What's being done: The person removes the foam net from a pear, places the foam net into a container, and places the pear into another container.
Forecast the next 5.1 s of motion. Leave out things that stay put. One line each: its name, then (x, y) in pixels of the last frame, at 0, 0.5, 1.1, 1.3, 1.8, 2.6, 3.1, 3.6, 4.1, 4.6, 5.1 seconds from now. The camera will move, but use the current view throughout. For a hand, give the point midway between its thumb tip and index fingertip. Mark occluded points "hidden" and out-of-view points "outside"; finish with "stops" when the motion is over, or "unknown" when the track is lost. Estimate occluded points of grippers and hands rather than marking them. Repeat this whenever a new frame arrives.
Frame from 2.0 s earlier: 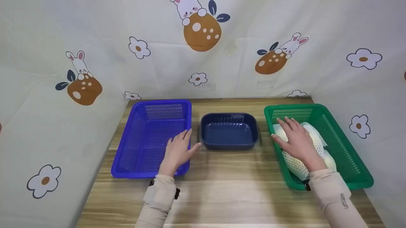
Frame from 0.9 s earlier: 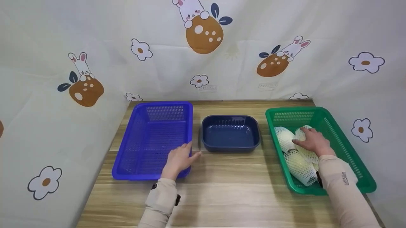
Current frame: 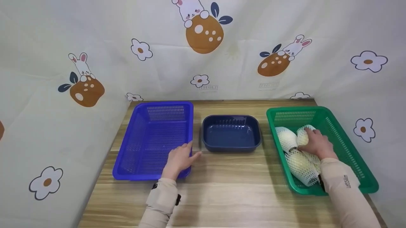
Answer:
yellow pear: (307, 139) (296, 123) (260, 128) (247, 140) (235, 161) (234, 168) stops
white foam net: (307, 139) (296, 123) (259, 127) (246, 138) (235, 159) (233, 168) stops
left hand: (194, 148) (194, 148) (194, 148) (194, 149) (194, 149) (193, 149) (193, 149) (194, 149) (194, 149) (202, 149) (216, 155)
right hand: (298, 140) (288, 123) (252, 129) (240, 143) (229, 165) (228, 172) (228, 173) (228, 174) (228, 173) (230, 171) (234, 171)

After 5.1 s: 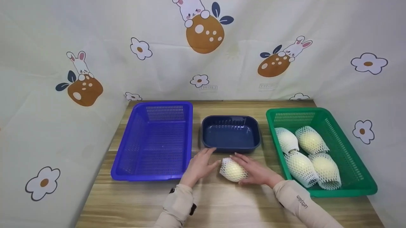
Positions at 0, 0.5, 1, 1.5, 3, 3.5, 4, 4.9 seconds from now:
left hand: (215, 156) (222, 163) (227, 168) (228, 167) (225, 169) (228, 171) stops

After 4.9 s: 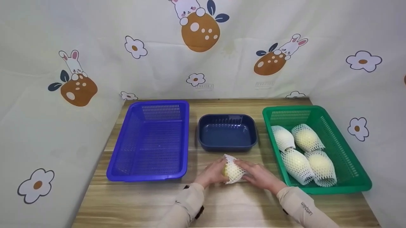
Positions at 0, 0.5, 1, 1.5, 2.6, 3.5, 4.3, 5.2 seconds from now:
yellow pear: (232, 170) (231, 171) (229, 172) (225, 170) (203, 153) (178, 144) (173, 149) (173, 153)
white foam net: (235, 170) (235, 171) (235, 171) (237, 171) (239, 149) (245, 125) (237, 122) (235, 137)
left hand: (225, 170) (226, 175) (226, 172) (223, 173) (202, 154) (176, 145) (171, 148) (171, 153)
right hand: (235, 172) (236, 170) (237, 170) (240, 168) (247, 147) (251, 125) (242, 123) (236, 136)

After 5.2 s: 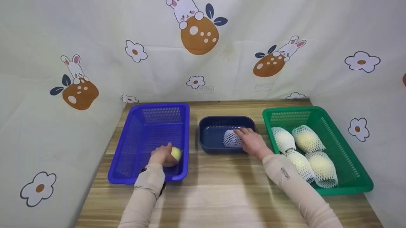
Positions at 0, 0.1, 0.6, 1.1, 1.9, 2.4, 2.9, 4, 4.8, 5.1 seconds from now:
yellow pear: (173, 155) (173, 156) (172, 159) (172, 161) (170, 164) (167, 166) stops
left hand: (171, 155) (171, 156) (170, 157) (171, 159) (172, 162) (178, 142) (191, 144) (193, 149) stops
right hand: (236, 137) (235, 140) (234, 142) (233, 144) (237, 137) (250, 129) (272, 133) (285, 159) stops

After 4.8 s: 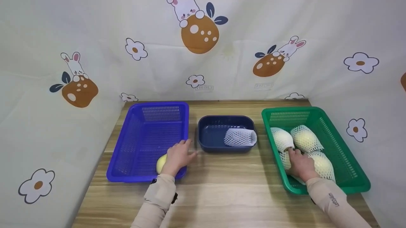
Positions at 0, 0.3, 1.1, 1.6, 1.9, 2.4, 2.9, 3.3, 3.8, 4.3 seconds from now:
yellow pear: (294, 164) (293, 163) (291, 146) (268, 137) (252, 139) (235, 154) (226, 165) stops
white foam net: (294, 165) (293, 163) (290, 146) (267, 136) (251, 138) (234, 154) (225, 165) stops
right hand: (285, 162) (284, 161) (287, 147) (264, 138) (249, 141) (231, 156) (223, 168) stops

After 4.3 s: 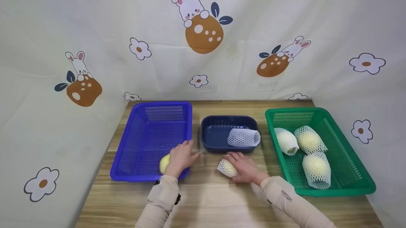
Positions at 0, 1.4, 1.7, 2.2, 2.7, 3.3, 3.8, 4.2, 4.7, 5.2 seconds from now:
left hand: (195, 149) (218, 161) (221, 164) (226, 167) (228, 166) (225, 166) (225, 166) (225, 166) (225, 167) (221, 163)
right hand: (226, 170) (231, 169) (231, 169) (232, 171) (233, 170) stops

